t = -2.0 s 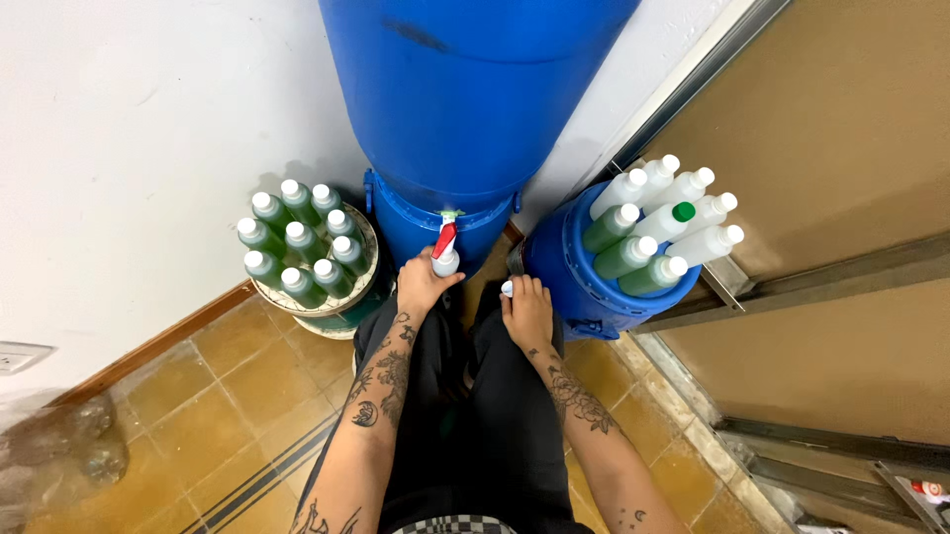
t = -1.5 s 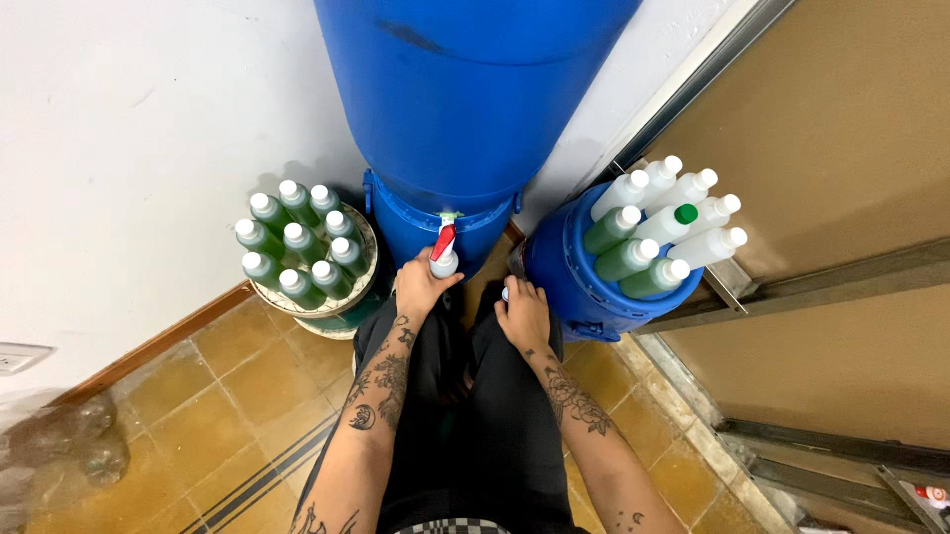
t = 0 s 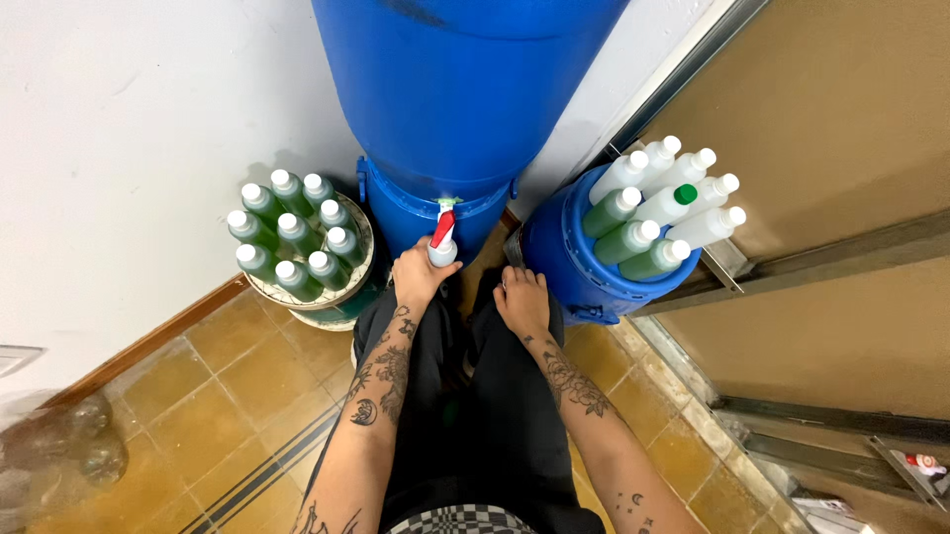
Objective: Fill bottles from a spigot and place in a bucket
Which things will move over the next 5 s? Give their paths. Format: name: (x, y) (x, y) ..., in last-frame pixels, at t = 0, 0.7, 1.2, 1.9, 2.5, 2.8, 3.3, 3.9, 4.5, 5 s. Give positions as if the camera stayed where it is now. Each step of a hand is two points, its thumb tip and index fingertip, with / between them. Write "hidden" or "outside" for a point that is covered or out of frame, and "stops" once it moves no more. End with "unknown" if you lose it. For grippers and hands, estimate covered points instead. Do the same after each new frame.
right hand: (499, 283)/(505, 285) (499, 286)/(505, 285) (509, 288)/(506, 284) (506, 287)/(504, 285) (505, 291)/(505, 292) (506, 292)/(505, 293) (505, 292)/(506, 292) (473, 247)/(473, 223) (445, 245)/(456, 227) (448, 246)/(457, 232)

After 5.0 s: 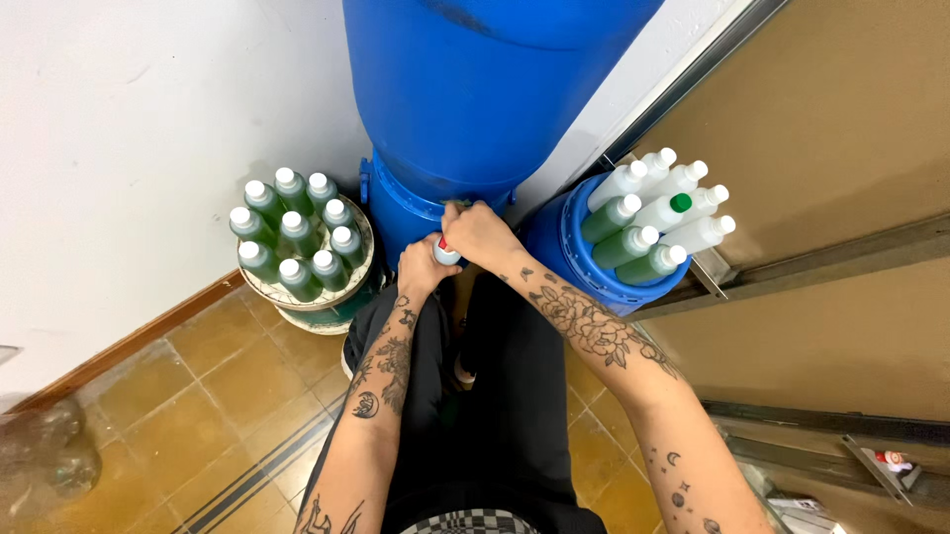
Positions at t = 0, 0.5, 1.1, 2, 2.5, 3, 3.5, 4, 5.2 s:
translucent plastic bottle: (445, 254) (444, 256) (445, 255) (445, 255) (445, 255) (445, 254) (463, 282) (489, 299) (570, 325)
white bottle cap: hidden hidden hidden hidden hidden hidden (502, 290) (510, 294) (599, 313)
red spigot handle: (444, 239) (444, 240) (443, 241) (443, 241) (440, 240) (441, 218) (449, 222) stops
left hand: (459, 271)/(446, 239) (459, 273)/(443, 246) (457, 271)/(444, 243) (460, 270)/(448, 240) (459, 270)/(447, 241) (462, 271)/(446, 241) (470, 304)/(469, 271) (503, 322)/(493, 285) (585, 363)/(577, 314)
right hand: (453, 248)/(462, 234) (449, 247)/(461, 235) (449, 238)/(460, 235) (456, 227)/(464, 234) (458, 225)/(462, 230) (438, 226)/(460, 215) (504, 298)/(492, 279) (511, 300)/(496, 283) (567, 325)/(617, 318)

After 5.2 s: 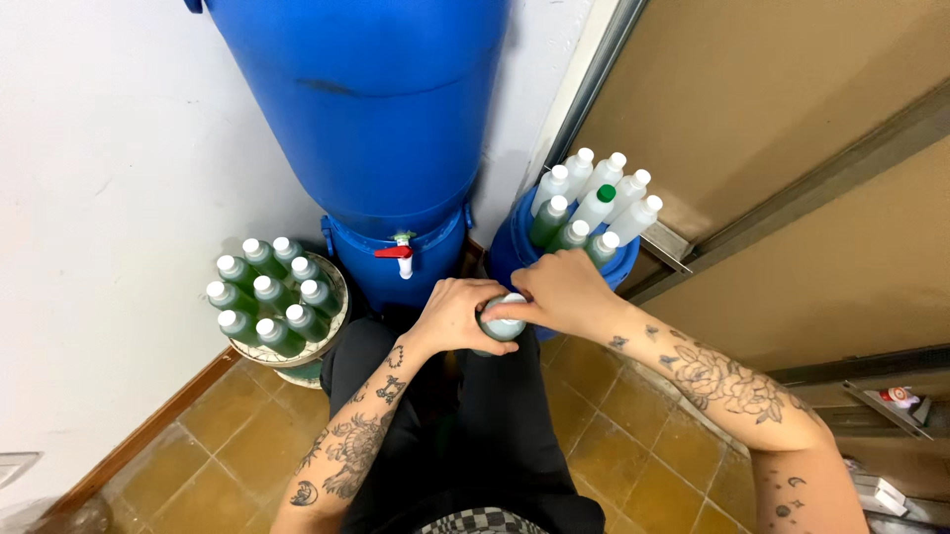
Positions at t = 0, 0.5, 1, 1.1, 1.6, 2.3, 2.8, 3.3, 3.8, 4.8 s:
translucent plastic bottle: (500, 320) (498, 315) (504, 316) (504, 315) (538, 355) (653, 253) (629, 254) stops
translucent plastic bottle: (634, 221) (634, 221) (634, 221) (634, 221) (634, 221) (634, 221) (634, 221) (636, 222) (558, 367) (432, 428)
white bottle cap: (514, 303) (508, 301) (516, 303) (516, 303) (553, 349) (676, 244) (644, 240) stops
white bottle cap: (653, 203) (653, 203) (653, 203) (653, 203) (653, 203) (653, 203) (653, 203) (651, 208) (607, 246) (451, 380)
left hand: (518, 352)/(506, 310) (511, 348)/(505, 302) (520, 346)/(513, 303) (519, 345)/(512, 303) (551, 387)/(543, 343) (446, 357)/(432, 327) (427, 362)/(418, 339) (434, 371)/(431, 354) (521, 409)/(507, 355) (436, 441)/(471, 426)
right hand: (489, 319)/(537, 305) (516, 294)/(496, 286) (543, 334)/(564, 297) (553, 328)/(536, 275) (549, 363)/(553, 339) (668, 247)/(674, 243) (633, 244)/(640, 239) (643, 214)/(659, 207) (561, 351)/(581, 345) (431, 396)/(452, 383)

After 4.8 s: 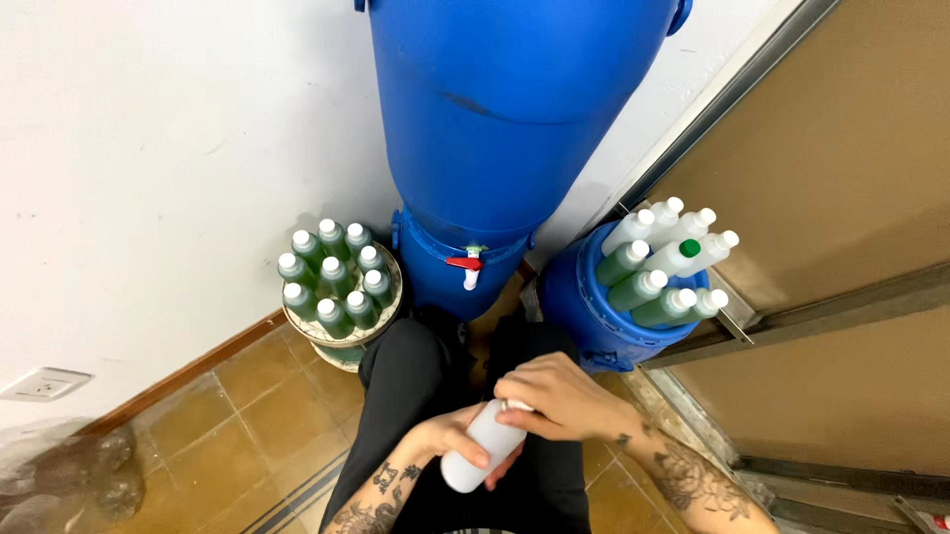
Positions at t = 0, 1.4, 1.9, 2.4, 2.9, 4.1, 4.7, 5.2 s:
translucent plastic bottle: (482, 446) (465, 298) stops
left hand: (486, 461)/(518, 453) (485, 319)/(473, 283) (479, 318)/(466, 286) (485, 320)/(472, 285) (485, 320)/(471, 288) (476, 327)/(461, 292) (480, 317)/(461, 290) (482, 313)/(462, 288)
right hand: (496, 418)/(515, 407) (472, 277)/(458, 253) (470, 276)/(461, 279) (485, 296)/(483, 281) (517, 331)/(524, 336) (517, 325)/(523, 328) (521, 327)/(526, 332) (512, 329)/(517, 334)

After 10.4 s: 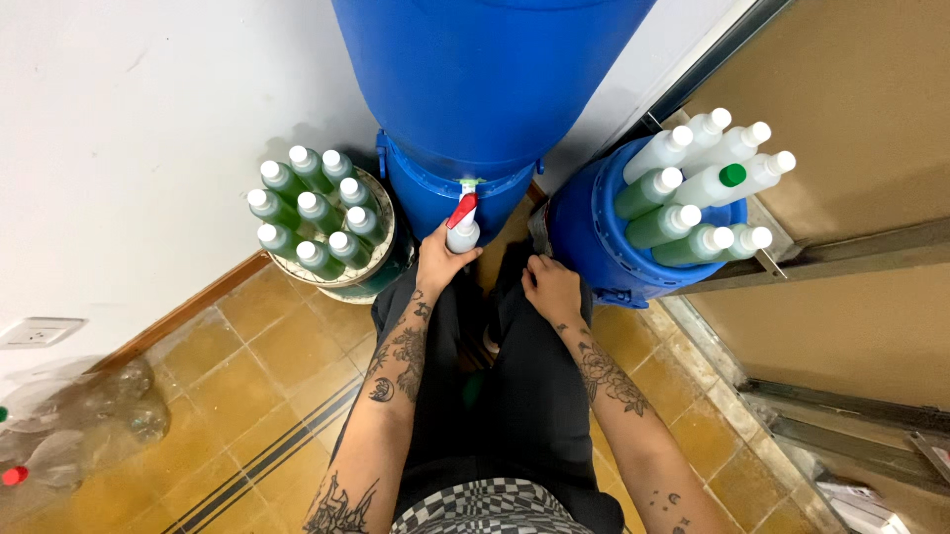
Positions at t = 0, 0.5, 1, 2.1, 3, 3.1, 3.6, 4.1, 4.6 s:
right hand: (524, 270)/(532, 275) (524, 268)/(532, 274) (525, 269)/(532, 275) (525, 267)/(532, 274) (521, 264)/(530, 274) (519, 264)/(529, 274) (520, 265)/(528, 274) (513, 270)/(517, 262) (471, 228)/(468, 190)

